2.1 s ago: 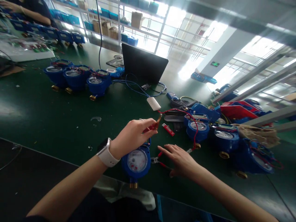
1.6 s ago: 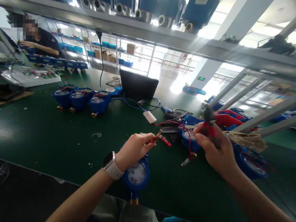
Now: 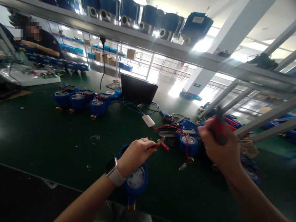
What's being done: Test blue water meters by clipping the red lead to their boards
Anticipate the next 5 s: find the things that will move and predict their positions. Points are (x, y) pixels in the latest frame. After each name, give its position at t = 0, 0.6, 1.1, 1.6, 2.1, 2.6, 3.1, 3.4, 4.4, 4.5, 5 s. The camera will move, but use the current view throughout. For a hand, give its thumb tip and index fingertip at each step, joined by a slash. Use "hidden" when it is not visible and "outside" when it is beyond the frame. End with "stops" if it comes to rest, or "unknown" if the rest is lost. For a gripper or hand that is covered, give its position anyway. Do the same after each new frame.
red-handled cutting pliers: (219, 126) (163, 160) stops
metal tweezers: (160, 142) (160, 143) (158, 144) (158, 143) (157, 140) (164, 136) (147, 149) stops
red test lead: (187, 144) (187, 144) (187, 144) (187, 144) (187, 144) (187, 144) (187, 144) (180, 137) (142, 131) stops
left hand: (155, 150)/(157, 149) (156, 151)/(156, 149) (143, 162)/(138, 141) (142, 161)/(139, 143) (142, 161)/(138, 143) (141, 160)/(138, 141) (140, 160)/(137, 142) (140, 160)/(137, 142) (143, 161)/(138, 142) stops
right hand: (183, 137)/(181, 137) (159, 153)/(163, 138) (153, 146)/(153, 148) (154, 148)/(151, 148) (152, 144)/(152, 146) (162, 139)/(159, 138) (163, 145)/(161, 145) (181, 153)/(185, 162) (153, 155)/(150, 152) (152, 156)/(149, 153) (151, 156)/(149, 155)

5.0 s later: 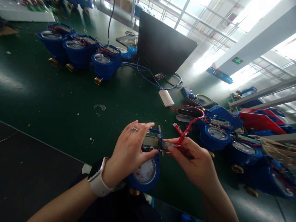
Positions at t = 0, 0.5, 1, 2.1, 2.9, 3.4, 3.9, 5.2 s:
red test lead: (191, 124) (184, 122) (182, 121) (170, 119) (164, 116) (164, 117) (161, 117) (154, 118)

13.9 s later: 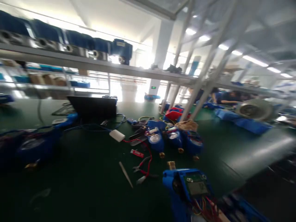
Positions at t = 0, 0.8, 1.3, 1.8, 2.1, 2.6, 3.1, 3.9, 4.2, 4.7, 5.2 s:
red-handled cutting pliers: (143, 168) (143, 168) (143, 168) (141, 168) (145, 151) (154, 151) (136, 195) (118, 214) (116, 214) (143, 190) (145, 189)
red test lead: (151, 157) (151, 157) (151, 157) (151, 157) (144, 149) (142, 157) (140, 158) stops
blue water meter: hidden (100, 202) (93, 198) (94, 200) (92, 200) (95, 202) (97, 198) (96, 200) (95, 199) (88, 197) (88, 197)

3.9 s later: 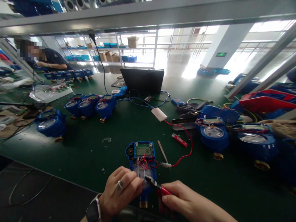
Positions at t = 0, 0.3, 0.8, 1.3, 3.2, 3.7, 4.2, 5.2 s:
red-handled cutting pliers: (159, 187) (157, 187) (184, 179) stops
red test lead: (191, 150) (191, 150) (191, 150) (188, 147) (204, 145) (169, 125) (160, 131) (154, 130)
blue water meter: (142, 169) (142, 169) (137, 163) (137, 163) (137, 163) (137, 163) (137, 163) (133, 164)
left hand: (138, 176)/(142, 182) (138, 177)/(141, 182) (138, 189)/(140, 197) (128, 157)/(127, 146) unknown
right hand: (163, 199)/(162, 215) (159, 199)/(165, 215) (186, 189)/(184, 190) (174, 159)/(176, 165) (182, 168)/(171, 160) (162, 143)/(161, 140) (159, 152)/(157, 149) (157, 153)/(156, 152)

